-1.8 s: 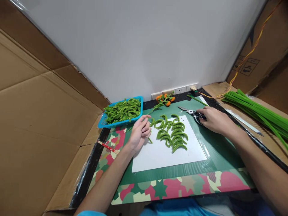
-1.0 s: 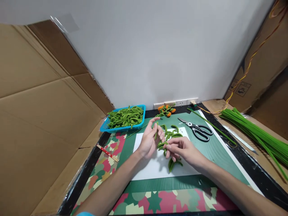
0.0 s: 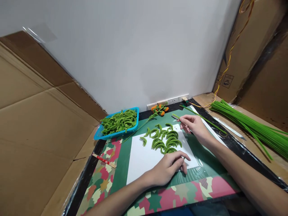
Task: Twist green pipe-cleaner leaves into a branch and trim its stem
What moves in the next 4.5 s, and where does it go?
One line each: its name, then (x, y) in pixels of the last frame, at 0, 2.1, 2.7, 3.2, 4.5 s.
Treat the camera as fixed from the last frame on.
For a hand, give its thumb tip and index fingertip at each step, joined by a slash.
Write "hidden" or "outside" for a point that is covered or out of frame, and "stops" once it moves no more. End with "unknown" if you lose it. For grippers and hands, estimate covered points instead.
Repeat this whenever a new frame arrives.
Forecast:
short green pipe-cleaner piece: (178, 118) (188, 119) (166, 140) (164, 142) (167, 147)
short green pipe-cleaner piece: hidden (225, 178) (183, 168) stops
left hand: (186, 158)/(191, 161) (201, 183)/(203, 178) (164, 142)/(165, 151) (165, 147)/(169, 155) (173, 156)/(170, 141)
right hand: (178, 118)/(178, 123) (184, 120)/(186, 120) (168, 140)/(167, 140) (163, 145)/(164, 143) (163, 149)/(168, 148)

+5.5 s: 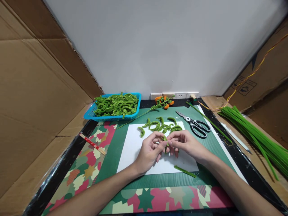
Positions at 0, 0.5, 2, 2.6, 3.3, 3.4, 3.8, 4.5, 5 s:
short green pipe-cleaner piece: (166, 142) (164, 141) (168, 142) (168, 140) (169, 141) (169, 141) (169, 140) (168, 140) (168, 137)
left hand: (169, 142)/(165, 139) (165, 136)/(161, 137) (170, 142)/(165, 147) (167, 139)/(164, 143) (169, 143)/(166, 143) (169, 142)/(167, 142) (170, 142)/(167, 141) (168, 143)/(166, 137) (164, 139)/(166, 140)
right hand: (167, 144)/(167, 145) (165, 145)/(165, 139) (173, 140)/(172, 145) (171, 141)/(169, 134) (171, 140)/(168, 141) (171, 139)/(169, 140) (172, 139)/(170, 140) (171, 138)/(169, 139) (176, 136)/(172, 138)

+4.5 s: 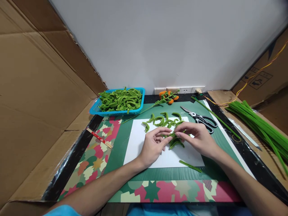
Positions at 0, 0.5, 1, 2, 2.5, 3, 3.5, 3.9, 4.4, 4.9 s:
left hand: (173, 137)/(171, 132) (169, 133)/(170, 134) (174, 135)/(171, 141) (175, 139)/(174, 144) (174, 137)/(171, 140) (174, 137)/(171, 139) (173, 137)/(171, 138) (172, 137)/(173, 137) (172, 138)/(172, 137) (170, 134)/(167, 138)
right hand: (176, 133)/(174, 134) (181, 131)/(177, 132) (180, 135)/(173, 135) (175, 138)/(178, 141) (177, 137)/(176, 139) (177, 138)/(177, 140) (174, 135)/(176, 138) (173, 135)/(175, 138) (173, 135)/(173, 135) (175, 134)/(171, 134)

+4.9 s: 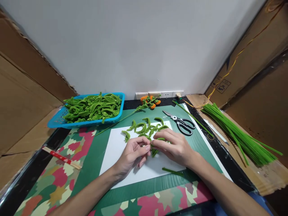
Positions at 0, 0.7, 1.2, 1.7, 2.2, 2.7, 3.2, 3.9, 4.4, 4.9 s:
right hand: (157, 144)/(153, 144) (147, 143)/(149, 145) (154, 143)/(150, 145) (153, 147)/(154, 148) (148, 143)/(150, 143) (152, 142)/(150, 144) (148, 144)/(151, 146) (158, 146)/(152, 147) (158, 145)/(154, 151) (154, 144)/(152, 146)

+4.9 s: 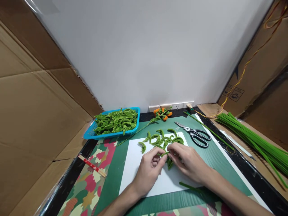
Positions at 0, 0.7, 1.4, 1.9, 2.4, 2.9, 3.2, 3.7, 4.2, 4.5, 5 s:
short green pipe-cleaner piece: (166, 154) (168, 157) (168, 157) (168, 154) (169, 158) (171, 157) (168, 157) (169, 162) stops
left hand: (167, 155)/(166, 158) (167, 158)/(168, 162) (167, 159)/(167, 165) (167, 157)/(169, 160) (169, 159)/(169, 166) (171, 159)/(170, 166) (170, 159)/(168, 168) (172, 164)/(172, 175) (172, 162)/(168, 176) (172, 162)/(170, 176) (171, 164)/(171, 176)
right hand: (171, 153)/(168, 156) (171, 158)/(171, 163) (172, 159)/(171, 162) (173, 155)/(172, 159) (173, 155)/(175, 161) (174, 156)/(173, 159) (172, 157)/(171, 155) (172, 160)/(174, 164) (171, 159)/(176, 166) (172, 161)/(176, 166) (172, 164)/(173, 166)

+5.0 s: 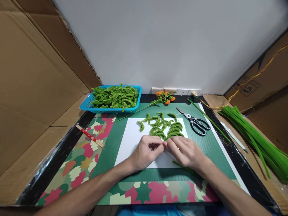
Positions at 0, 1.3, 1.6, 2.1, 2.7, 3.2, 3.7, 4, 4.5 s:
short green pipe-cleaner piece: (166, 142) (171, 152) (169, 147) stops
short green pipe-cleaner piece: (183, 167) (183, 167) (183, 167) (183, 167) (184, 168) (185, 168) (167, 165) (154, 145) (154, 133)
left hand: (166, 144)/(164, 155) (166, 152)/(166, 157) (164, 149)/(165, 154) (162, 145)/(163, 150) (163, 150)/(160, 154) (163, 152)/(156, 160) (167, 156)/(164, 161) (162, 142)/(160, 150) (163, 138)/(160, 142)
right hand: (167, 144)/(167, 146) (175, 150)/(173, 153) (173, 147)/(174, 151) (173, 148)/(173, 154) (171, 156)/(171, 156) (186, 166)/(184, 167) (177, 160)/(178, 164) (167, 141)/(169, 144) (171, 133)/(165, 134)

